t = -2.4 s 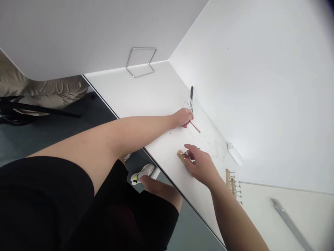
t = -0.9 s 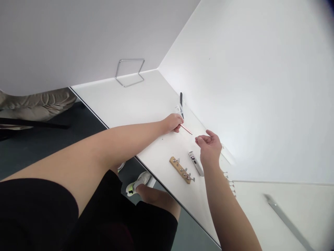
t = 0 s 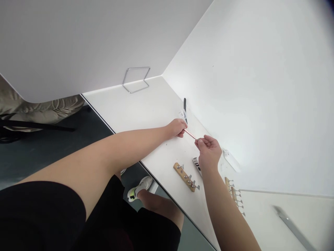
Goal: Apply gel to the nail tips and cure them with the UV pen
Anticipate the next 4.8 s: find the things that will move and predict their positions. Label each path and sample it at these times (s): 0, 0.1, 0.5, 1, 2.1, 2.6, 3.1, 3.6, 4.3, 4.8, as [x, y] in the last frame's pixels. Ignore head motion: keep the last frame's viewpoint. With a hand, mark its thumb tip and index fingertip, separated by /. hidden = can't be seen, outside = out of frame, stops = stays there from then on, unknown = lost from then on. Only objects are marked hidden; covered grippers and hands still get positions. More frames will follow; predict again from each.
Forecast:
pink metallic pen tool: [188, 133] [188, 132] [189, 132] [193, 133] hidden hidden hidden outside outside outside
right hand: [200, 139]/[205, 137] [200, 139]/[204, 137] [202, 138]/[206, 136] [206, 140]/[211, 137] outside outside outside outside outside outside

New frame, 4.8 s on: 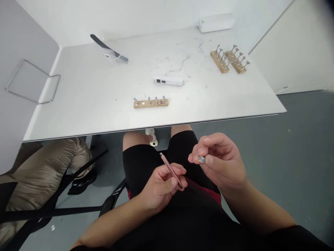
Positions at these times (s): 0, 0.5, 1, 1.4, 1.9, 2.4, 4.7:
pink metallic pen tool: [172, 172] [158, 173] [162, 184] [161, 182] [158, 179] [149, 161] [127, 61]
small metal stand with nail tip: [201, 160] [192, 163] [191, 169] [191, 164] [186, 160] [173, 148] [138, 50]
left hand: [178, 179]/[180, 174] [173, 179]/[168, 170] [180, 186]/[179, 179] [178, 182]/[178, 176] [159, 187]/[168, 170] [149, 167]/[152, 159] [126, 62]/[123, 62]
right hand: [204, 159]/[209, 145] [196, 162]/[199, 149] [194, 169]/[197, 158] [190, 166]/[193, 153] [185, 161]/[187, 151] [173, 149]/[174, 137] unknown

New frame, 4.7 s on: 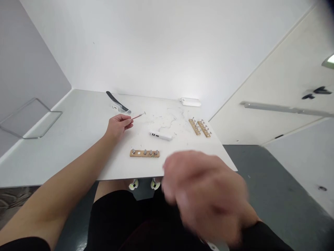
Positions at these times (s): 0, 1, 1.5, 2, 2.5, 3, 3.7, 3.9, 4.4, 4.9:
pink metallic pen tool: [133, 119] [131, 120] [133, 120] [133, 121] [134, 122] [135, 125] [134, 126] stops
small metal stand with nail tip: [143, 114] [140, 117] [142, 117] [143, 119] [143, 121] [145, 124] [145, 125] [144, 126] [144, 129] [144, 129]
white UV pen lamp: [161, 136] [161, 130] [162, 129] [162, 130] [164, 130] [162, 132] stops
left hand: [132, 120]/[129, 118] [132, 122]/[130, 120] [133, 122]/[131, 121] [133, 123]/[132, 121] [132, 124]/[132, 122] [132, 126]/[133, 124] [130, 127]/[133, 125] stops
right hand: [184, 195]/[172, 195] [158, 130]/[159, 128] [160, 129]/[161, 128] [160, 129]/[161, 128] [161, 129]/[163, 130] [164, 125]/[160, 130] [165, 126]/[161, 132] stops

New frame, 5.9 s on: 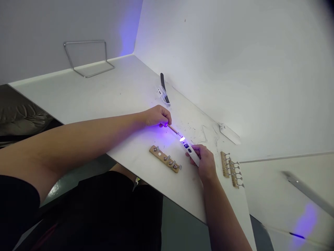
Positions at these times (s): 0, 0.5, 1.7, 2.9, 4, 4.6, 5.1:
right hand: [201, 146]/[190, 148] [202, 146]/[190, 149] [202, 146]/[191, 150] [190, 156]/[188, 147] [191, 155]/[190, 146] stops

